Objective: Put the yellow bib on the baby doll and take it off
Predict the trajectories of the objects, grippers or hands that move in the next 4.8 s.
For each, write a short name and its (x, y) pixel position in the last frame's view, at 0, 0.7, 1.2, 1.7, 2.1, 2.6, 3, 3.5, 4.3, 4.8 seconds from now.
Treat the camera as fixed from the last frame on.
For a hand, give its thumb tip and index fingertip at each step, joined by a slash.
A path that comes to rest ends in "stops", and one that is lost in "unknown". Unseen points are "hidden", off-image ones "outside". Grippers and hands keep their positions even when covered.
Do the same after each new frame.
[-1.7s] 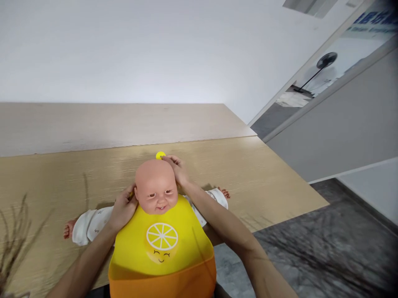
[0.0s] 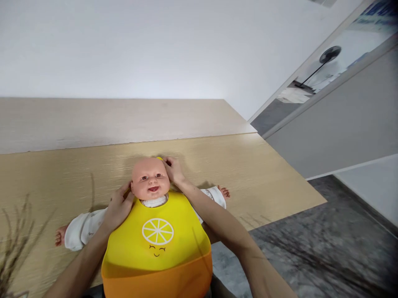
yellow bib with orange pocket: (157, 247) (158, 246) (157, 243) (155, 247) (155, 246) (155, 250) (214, 206) (250, 170) (237, 148) (237, 164)
baby doll in white pajamas: (154, 204) (161, 262) stops
left hand: (135, 190)/(139, 182) (133, 189)/(136, 183) (121, 184)/(112, 172) unknown
right hand: (159, 158)/(164, 168) (160, 160)/(163, 166) (172, 149)/(172, 154) (128, 200)/(124, 198) (132, 197)/(127, 198) (162, 169)/(162, 166) (255, 137)/(256, 131) (271, 105)/(277, 101) (269, 112)/(275, 112) (269, 166)/(271, 166)

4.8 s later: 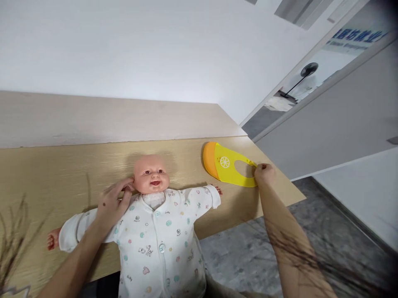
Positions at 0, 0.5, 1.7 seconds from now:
left hand: (128, 188)/(133, 183) (128, 187)/(132, 183) (108, 229)/(109, 217)
right hand: (258, 165)/(259, 166) (255, 168)/(259, 165) (239, 181)/(237, 178)

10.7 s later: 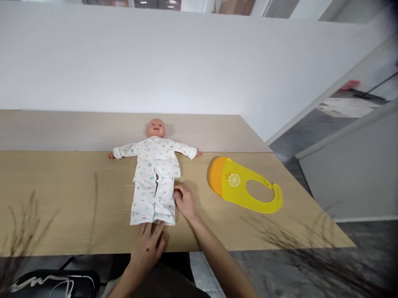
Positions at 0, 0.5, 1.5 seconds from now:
left hand: (159, 231)/(163, 221) (157, 231)/(161, 221) (148, 230)/(153, 222)
right hand: (177, 191)/(173, 191) (178, 191)/(174, 190) (169, 222)/(164, 205)

